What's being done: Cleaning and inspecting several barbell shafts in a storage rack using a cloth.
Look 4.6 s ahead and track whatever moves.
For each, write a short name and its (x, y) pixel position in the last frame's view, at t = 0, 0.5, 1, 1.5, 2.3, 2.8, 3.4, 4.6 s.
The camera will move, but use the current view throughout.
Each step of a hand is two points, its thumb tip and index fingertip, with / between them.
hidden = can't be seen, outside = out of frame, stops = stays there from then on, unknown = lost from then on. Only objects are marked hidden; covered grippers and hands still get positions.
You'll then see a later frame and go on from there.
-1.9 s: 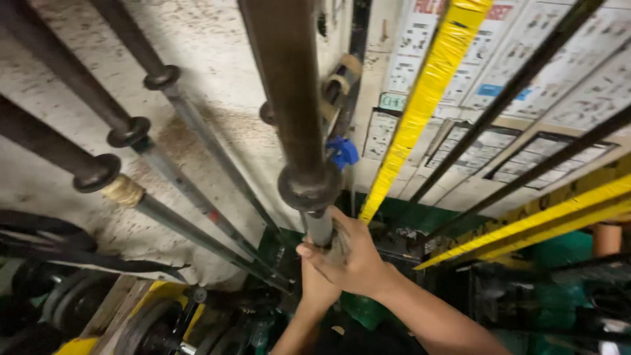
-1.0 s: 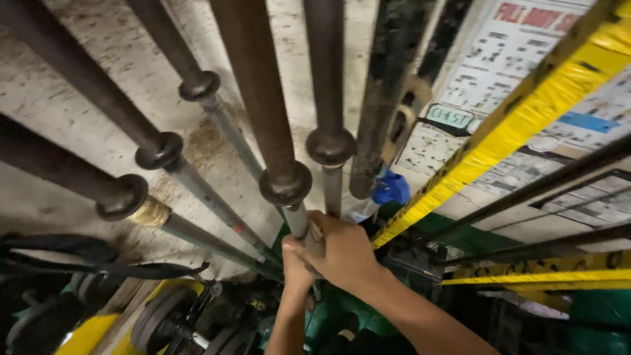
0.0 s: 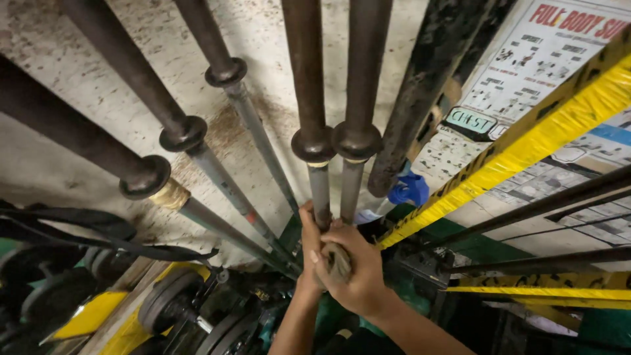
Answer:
steel barbell with dark sleeve and wide tape band: (146, 177) (146, 177) (138, 185) (169, 233) (221, 206) (387, 237) (588, 284) (616, 298)
gray-brown cloth: (337, 263) (332, 264) (325, 266) (322, 253) (331, 262) (374, 273) (485, 316) (494, 320)
left hand: (335, 218)/(325, 203) (270, 249)/(244, 254) (234, 231)/(243, 236) (255, 258)/(264, 256) (285, 283)/(291, 285) (372, 305)/(371, 315) (479, 325)/(459, 323) (515, 321)/(524, 309)
right hand: (316, 255)/(324, 236) (313, 259)/(319, 230) (309, 269)/(309, 243) (308, 256)/(303, 234) (313, 263)/(309, 241) (362, 288)/(360, 263) (475, 305)/(479, 291) (539, 332)/(575, 329)

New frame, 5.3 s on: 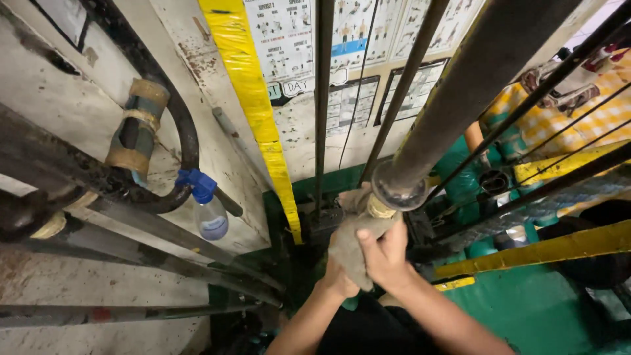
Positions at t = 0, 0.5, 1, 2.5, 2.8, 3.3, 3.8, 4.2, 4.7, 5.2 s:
steel barbell with dark sleeve and wide tape band: (399, 185) (374, 178) (351, 186) (286, 183) (329, 188) (369, 189) (383, 207) (380, 202) (387, 181) (351, 173)
gray-brown cloth: (355, 242) (333, 238) (335, 275) (383, 215) (382, 207) (341, 197) (377, 257) (344, 219) (321, 253) (323, 265)
left hand: (372, 252)/(380, 220) (294, 245)/(320, 204) (343, 236)/(342, 210) (301, 229)/(306, 215) (349, 228)/(336, 209) (329, 225)/(320, 188) (376, 267)/(378, 236) (361, 232)/(352, 209) (321, 287)/(326, 226) (339, 240)/(328, 219)
right hand: (359, 230)/(369, 189) (326, 219)/(335, 206) (325, 257)/(318, 237) (433, 205)/(391, 180) (414, 206)/(378, 178) (318, 242)/(335, 192) (356, 250)/(343, 214) (325, 222)/(346, 195) (321, 252)/(325, 237) (322, 255)/(320, 241)

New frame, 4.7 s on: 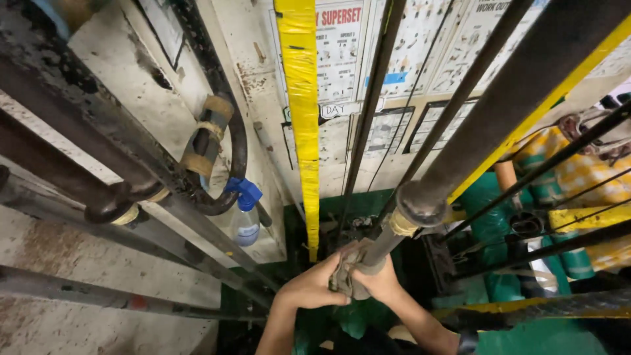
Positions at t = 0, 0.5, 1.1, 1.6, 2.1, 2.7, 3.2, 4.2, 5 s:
steel barbell with dark sleeve and wide tape band: (422, 205) (386, 194) (359, 206) (348, 204) (350, 211) (379, 220) (426, 236) (349, 198) (349, 192)
gray-brown cloth: (348, 270) (349, 282) (349, 296) (381, 324) (363, 271) (369, 271) (371, 266) (350, 242) hidden
left hand: (349, 302)/(357, 242) (371, 258)/(361, 236) (361, 260)/(360, 255) (355, 261)/(351, 259) (349, 266)/(349, 243) (349, 264)/(342, 217) (372, 253)/(366, 224) (368, 241)/(355, 211) (363, 215)/(356, 211)
right hand: (348, 269)/(353, 254) (348, 272)/(348, 258) (359, 268)/(350, 248) (409, 318)/(412, 300) (372, 273)/(375, 249) (360, 286)/(363, 256) (357, 278)/(370, 242) (357, 253)/(362, 201) (326, 207)/(329, 195)

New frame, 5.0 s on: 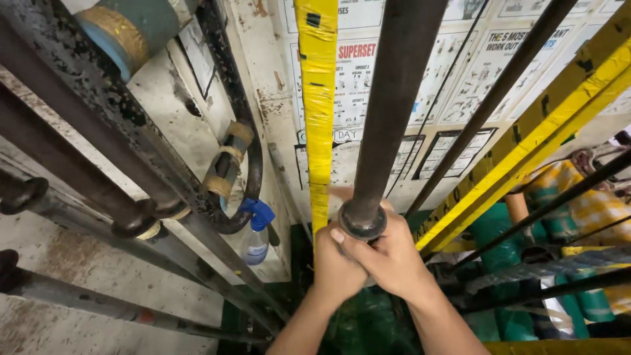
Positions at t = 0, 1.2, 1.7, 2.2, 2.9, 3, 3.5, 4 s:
steel barbell with dark sleeve and wide tape band: (362, 220) (385, 219) (372, 227) (355, 233) (375, 216) (370, 220) (359, 227) (359, 230)
gray-brown cloth: hidden (348, 307) (352, 260) (355, 283) (375, 275) (377, 284) (378, 277) (355, 300)
left hand: (374, 242)/(367, 238) (359, 300)/(356, 299) (387, 256)/(380, 232) (357, 266)/(357, 217) (381, 262)/(363, 245) (381, 263)/(368, 253) (394, 251)/(358, 207) (376, 295)/(371, 271)
right hand: (340, 235)/(343, 223) (360, 231)/(360, 215) (349, 242)/(347, 217) (328, 295)/(325, 279) (348, 266)/(344, 258) (352, 268)/(346, 262) (328, 288)/(331, 257) (333, 282)/(329, 266)

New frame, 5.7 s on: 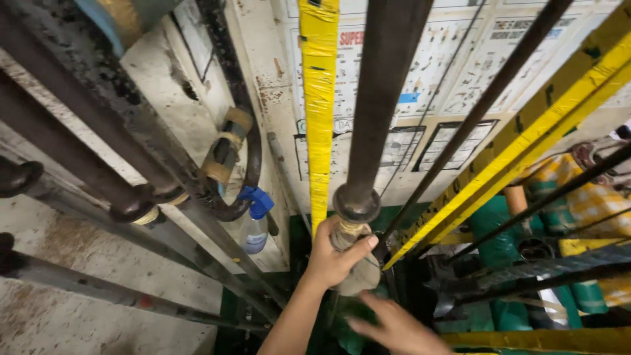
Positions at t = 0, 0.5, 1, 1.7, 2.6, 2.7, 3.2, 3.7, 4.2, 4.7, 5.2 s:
steel barbell with dark sleeve and wide tape band: (357, 203) (346, 200) (342, 209) (392, 212) (384, 214) (399, 211) (482, 166) (551, 57) (493, 153) (483, 174) (490, 200)
gray-brown cloth: (357, 266) (351, 265) (351, 275) (378, 263) (357, 273) (355, 278) (363, 297) (372, 304) (370, 324) (370, 317) (371, 327)
left hand: (373, 240)/(366, 232) (365, 238)/(358, 233) (362, 244)/(355, 234) (352, 237)/(372, 216) (373, 279)/(369, 258) (374, 280)/(369, 261) (378, 301)/(372, 289) (389, 312)/(377, 307) (384, 324)/(379, 322) (388, 321)/(381, 318) (386, 329)/(384, 326)

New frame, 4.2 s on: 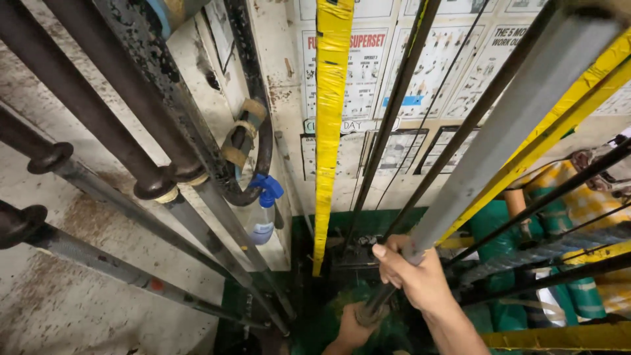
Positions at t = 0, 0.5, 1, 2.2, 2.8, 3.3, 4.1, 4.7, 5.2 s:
steel barbell with dark sleeve and wide tape band: (493, 148) (483, 169) (489, 192) (477, 77) (422, 175) (410, 164) (418, 191) (467, 199) (438, 194)
gray-brown cloth: (371, 315) (371, 307) (372, 318) (374, 267) (363, 277) (377, 251) (408, 244) (393, 280) (392, 173)
left hand: (384, 315)/(380, 313) (389, 310)/(381, 308) (386, 320)/(385, 317) (390, 264)/(384, 265) (380, 276)/(377, 269) (392, 248)/(388, 237) (428, 240)/(424, 218) (409, 284)/(403, 274) (366, 130)/(393, 95)
right hand: (379, 248)/(398, 267) (372, 272)/(384, 280) (401, 233)/(418, 245) (361, 238)/(374, 252) (354, 259)/(367, 269) (372, 237)/(374, 224) (442, 234)/(446, 197) (419, 238)/(433, 210) (405, 242)/(414, 221)

